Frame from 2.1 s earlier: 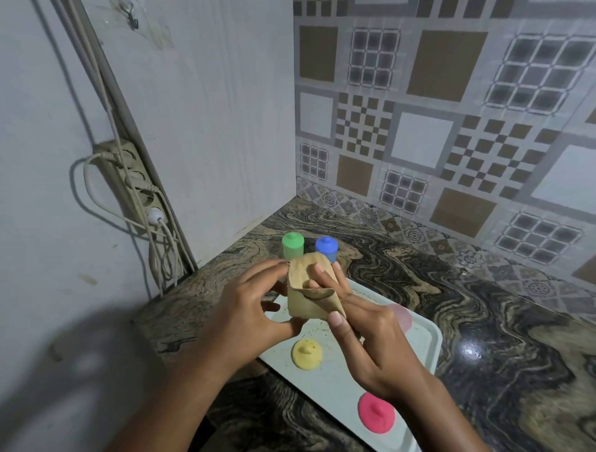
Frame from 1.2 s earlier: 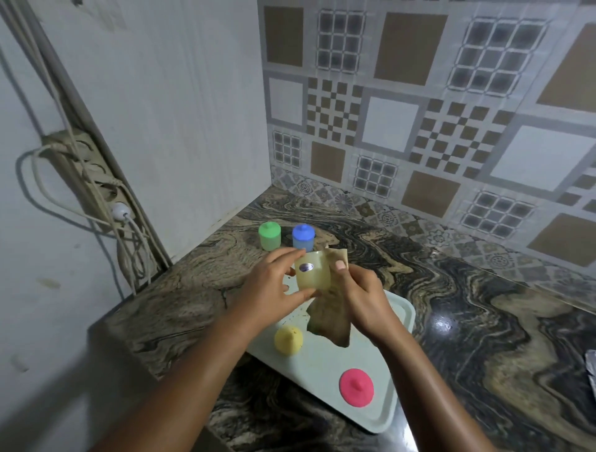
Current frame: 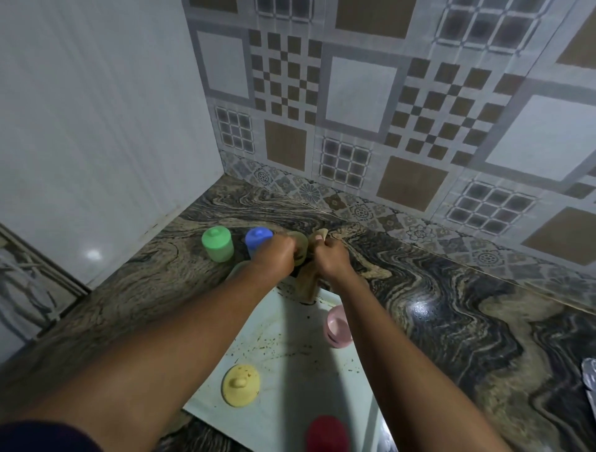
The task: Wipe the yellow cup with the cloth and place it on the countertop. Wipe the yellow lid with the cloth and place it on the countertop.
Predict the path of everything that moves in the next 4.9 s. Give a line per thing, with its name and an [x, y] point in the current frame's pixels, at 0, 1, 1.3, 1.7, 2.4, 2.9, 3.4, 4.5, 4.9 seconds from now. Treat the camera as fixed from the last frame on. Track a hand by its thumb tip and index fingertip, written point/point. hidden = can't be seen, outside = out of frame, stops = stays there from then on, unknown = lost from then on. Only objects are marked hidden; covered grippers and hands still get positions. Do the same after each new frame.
brown cloth: [309, 277] [287, 396] [284, 419] [257, 424] [227, 421] [255, 428] [239, 416] [247, 393] [245, 451]
yellow cup: [297, 248] [285, 272] stops
yellow lid: [241, 384] [245, 383] [245, 383] [242, 365] [211, 367] [225, 373] [219, 388] [219, 388] [224, 374]
left hand: [288, 250]/[290, 249] [240, 377]/[244, 355] [229, 385]/[240, 374] [236, 377]/[234, 369] [203, 390]/[202, 352] [197, 396]/[202, 356] [214, 423]/[210, 356] [193, 407]/[200, 368] [188, 389]/[194, 366]
right hand: [318, 233]/[314, 253] [285, 353]/[281, 381] [282, 372]/[281, 403] [266, 385]/[256, 414] [232, 412]/[225, 363] [270, 405]/[251, 427] [245, 435]/[229, 382] [244, 417]/[235, 367] [266, 423]/outside

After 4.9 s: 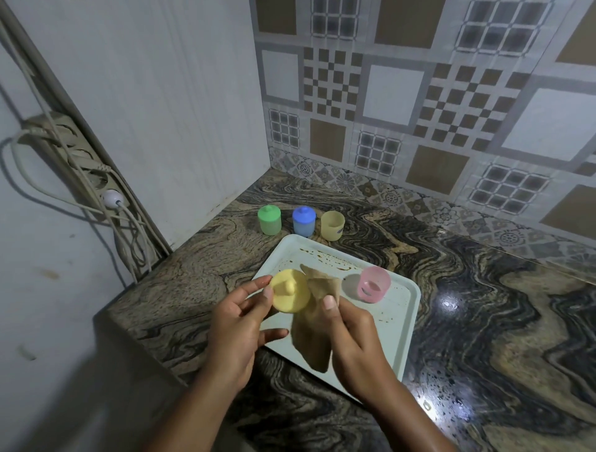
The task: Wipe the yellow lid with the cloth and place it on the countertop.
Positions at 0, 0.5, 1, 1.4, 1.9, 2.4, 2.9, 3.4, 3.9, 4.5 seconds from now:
brown cloth: [314, 317] [303, 301] [322, 314] [317, 299] [325, 288] [323, 291] [323, 287] [322, 299] [318, 295] [332, 293]
yellow lid: [290, 290] [285, 292] [290, 295] [287, 285] [288, 296] [283, 283] [296, 302] [290, 283] [297, 302] [296, 288]
left hand: [269, 290]/[272, 278] [280, 298]/[276, 271] [271, 293]/[275, 279] [281, 294]/[276, 274] [274, 301]/[276, 278] [276, 296]/[266, 265] [282, 308]/[289, 276] [282, 293]/[279, 263] [284, 302]/[289, 281] [289, 299]/[280, 269]
right hand: [330, 294]/[320, 329] [301, 320]/[296, 289] [338, 289]/[323, 323] [314, 315]/[301, 287] [327, 295]/[306, 296] [321, 299]/[300, 289] [323, 296]/[307, 278] [330, 301]/[321, 334] [319, 304]/[311, 276] [331, 302]/[318, 316]

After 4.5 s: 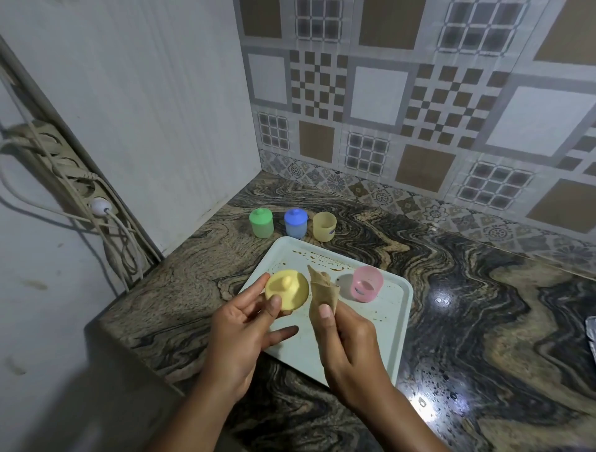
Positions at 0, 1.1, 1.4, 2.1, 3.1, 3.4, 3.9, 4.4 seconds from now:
brown cloth: [322, 294] [315, 299] [295, 304] [314, 318] [324, 309] [316, 322] [326, 286] [345, 222]
yellow lid: [287, 290] [280, 292] [279, 297] [287, 284] [293, 300] [293, 301] [303, 260] [327, 207]
left hand: [280, 301]/[271, 272] [272, 297]/[266, 268] [276, 298]/[274, 280] [269, 278]/[274, 273] [276, 299]/[286, 279] [279, 298]/[288, 281] [300, 263]/[300, 247] [328, 204]/[325, 198]
right hand: [322, 303]/[309, 317] [315, 306]/[308, 329] [294, 323]/[289, 289] [325, 288]/[313, 318] [328, 289]/[322, 316] [325, 293]/[311, 321] [337, 246]/[329, 278] [350, 187]/[345, 208]

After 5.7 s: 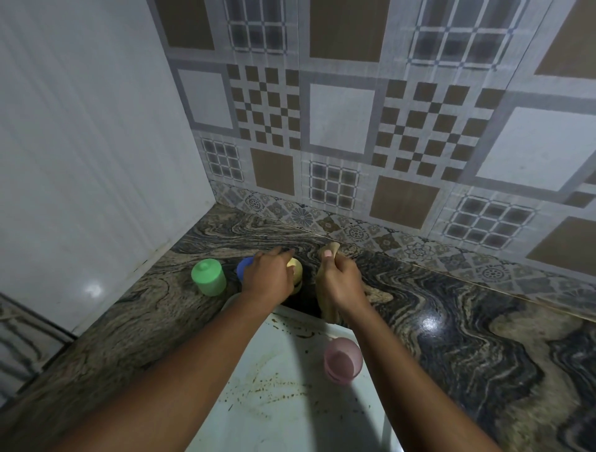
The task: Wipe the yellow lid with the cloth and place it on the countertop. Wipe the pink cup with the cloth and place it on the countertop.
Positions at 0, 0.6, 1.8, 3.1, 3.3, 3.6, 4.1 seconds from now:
brown cloth: [325, 294] [379, 366] [330, 401] [228, 400] outside outside [225, 412]
pink cup: [343, 361] [343, 360] [273, 391] [225, 438] [214, 389] [205, 408] outside
left hand: [292, 267]/[292, 247] [332, 374]/[343, 346] [269, 439]/[250, 350] outside/[240, 394] [229, 447]/[197, 355] outside/[184, 366] outside/[228, 400]
right hand: [328, 249]/[322, 274] [381, 334]/[381, 372] [351, 344]/[318, 377] [247, 429]/[219, 372] outside/[221, 426] outside [231, 449]/[210, 377]

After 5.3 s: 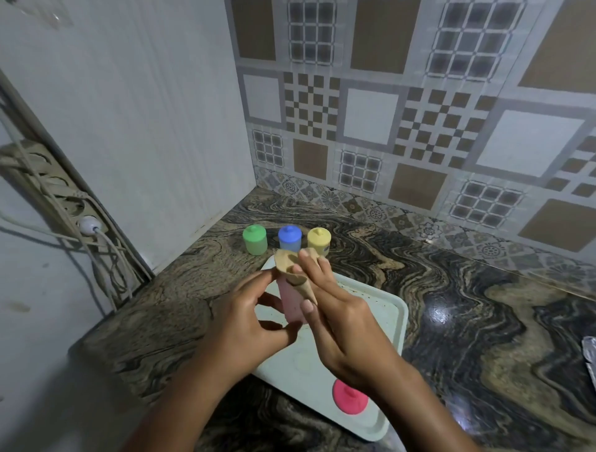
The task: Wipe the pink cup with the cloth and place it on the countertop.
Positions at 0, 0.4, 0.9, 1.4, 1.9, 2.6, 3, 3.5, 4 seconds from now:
brown cloth: [295, 274] [300, 328] [318, 248] [288, 316] [322, 272] [324, 329] [294, 261] [317, 333] [316, 246]
pink cup: [292, 298] [274, 279] [291, 277] [266, 259] [274, 278] [264, 271] [284, 282] [266, 265] [288, 278]
left hand: [302, 321]/[298, 271] [273, 307]/[270, 256] [284, 304]/[282, 245] [265, 292]/[252, 226] [269, 310]/[264, 245] [261, 304]/[252, 242] [294, 310]/[286, 256] [266, 297]/[255, 233] [282, 309]/[277, 250]
right hand: [304, 298]/[292, 262] [322, 334]/[303, 341] [325, 267]/[300, 248] [303, 332]/[282, 316] [340, 270]/[309, 274] [348, 306]/[311, 322] [298, 276]/[287, 244] [331, 317]/[306, 333] [319, 256]/[302, 243]

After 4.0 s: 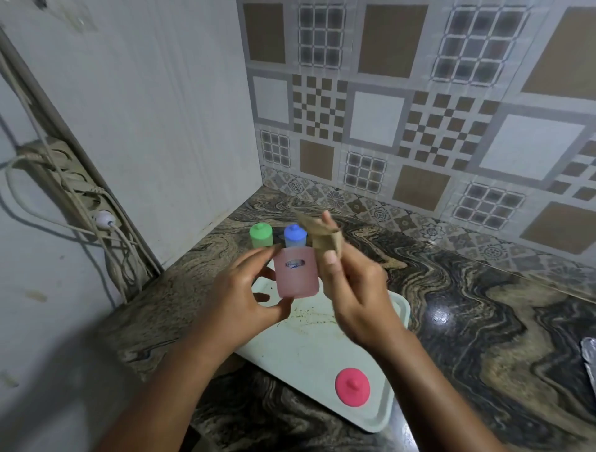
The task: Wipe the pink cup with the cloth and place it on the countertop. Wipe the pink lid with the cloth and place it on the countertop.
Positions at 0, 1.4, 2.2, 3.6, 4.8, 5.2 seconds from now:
brown cloth: [324, 241] [284, 265] [337, 309] [369, 265] [381, 397] [415, 364]
pink cup: [296, 272] hidden [297, 263] [352, 245] [357, 258] [357, 258]
pink lid: [352, 387] [352, 387] [352, 387] [352, 387] [356, 392] [329, 316]
left hand: [290, 301]/[286, 245] [287, 292]/[275, 239] [293, 291]/[289, 237] [343, 253]/[349, 251] [345, 376]/[362, 371] [322, 318]/[324, 314]
right hand: [326, 251]/[311, 239] [295, 292]/[277, 268] [358, 276]/[327, 297] [375, 233]/[375, 252] [382, 364]/[367, 379] [424, 331]/[401, 342]

